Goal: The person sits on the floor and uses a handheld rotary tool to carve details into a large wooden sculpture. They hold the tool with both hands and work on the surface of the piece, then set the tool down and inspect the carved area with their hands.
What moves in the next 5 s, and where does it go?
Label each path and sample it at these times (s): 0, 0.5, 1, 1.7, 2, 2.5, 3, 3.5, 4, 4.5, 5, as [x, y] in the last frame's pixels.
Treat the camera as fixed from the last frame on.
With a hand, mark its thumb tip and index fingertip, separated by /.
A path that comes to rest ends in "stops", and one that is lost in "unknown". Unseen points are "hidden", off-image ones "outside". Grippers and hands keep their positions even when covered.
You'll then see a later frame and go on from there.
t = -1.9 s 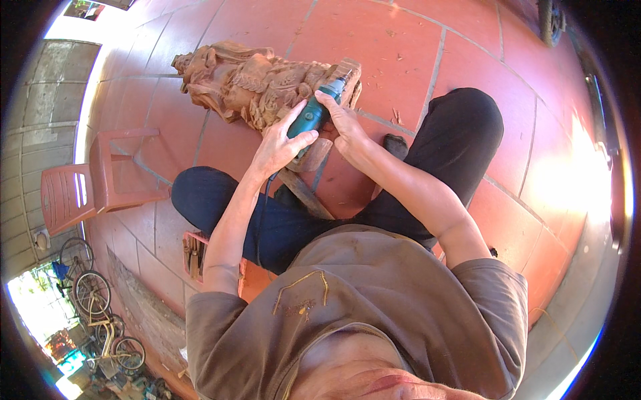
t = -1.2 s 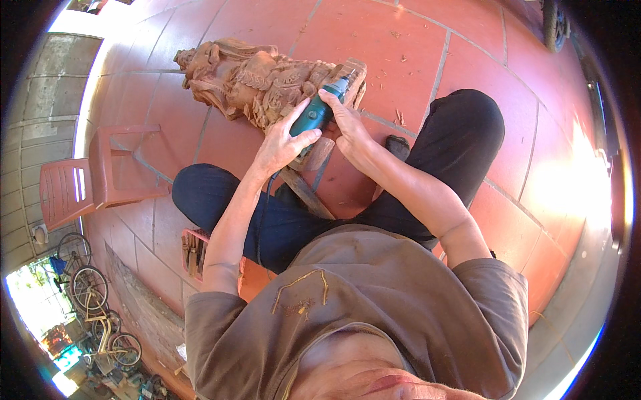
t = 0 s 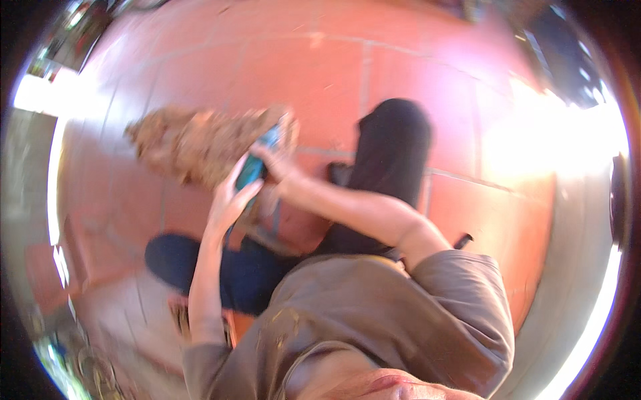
left hand: [259, 183]/[248, 155] [248, 189]/[238, 160] [252, 191]/[236, 161] [258, 189]/[244, 160] [260, 187]/[244, 157] [258, 187]/[244, 159] [255, 184]/[240, 158] [255, 183]/[239, 157] [259, 184]/[244, 156] [257, 184]/[243, 158] [250, 183]/[233, 159]
right hand: [251, 149]/[255, 143] [243, 149]/[247, 156] [247, 151]/[246, 158] [256, 147]/[258, 153] [257, 145]/[258, 152] [255, 144]/[257, 151] [249, 142]/[251, 149] [247, 141]/[251, 150] [256, 141]/[257, 149] [253, 143]/[254, 150] [243, 145]/[246, 151]

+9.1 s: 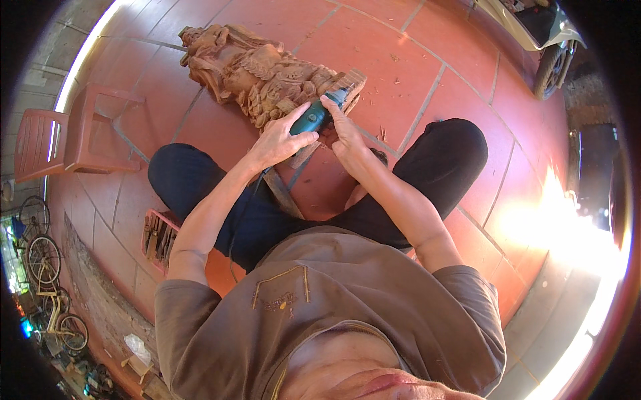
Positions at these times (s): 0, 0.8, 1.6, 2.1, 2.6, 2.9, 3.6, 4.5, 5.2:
teal handheld rotary tool: [317, 114] [308, 113] [316, 122] [307, 124] [313, 123] [313, 122] [309, 119] stops
right hand: [323, 97]/[320, 105] [313, 95]/[310, 103] [324, 104]/[322, 109] [313, 107]/[308, 116] [319, 106]/[314, 114] [319, 106]/[316, 113] [315, 102]/[310, 111] stops

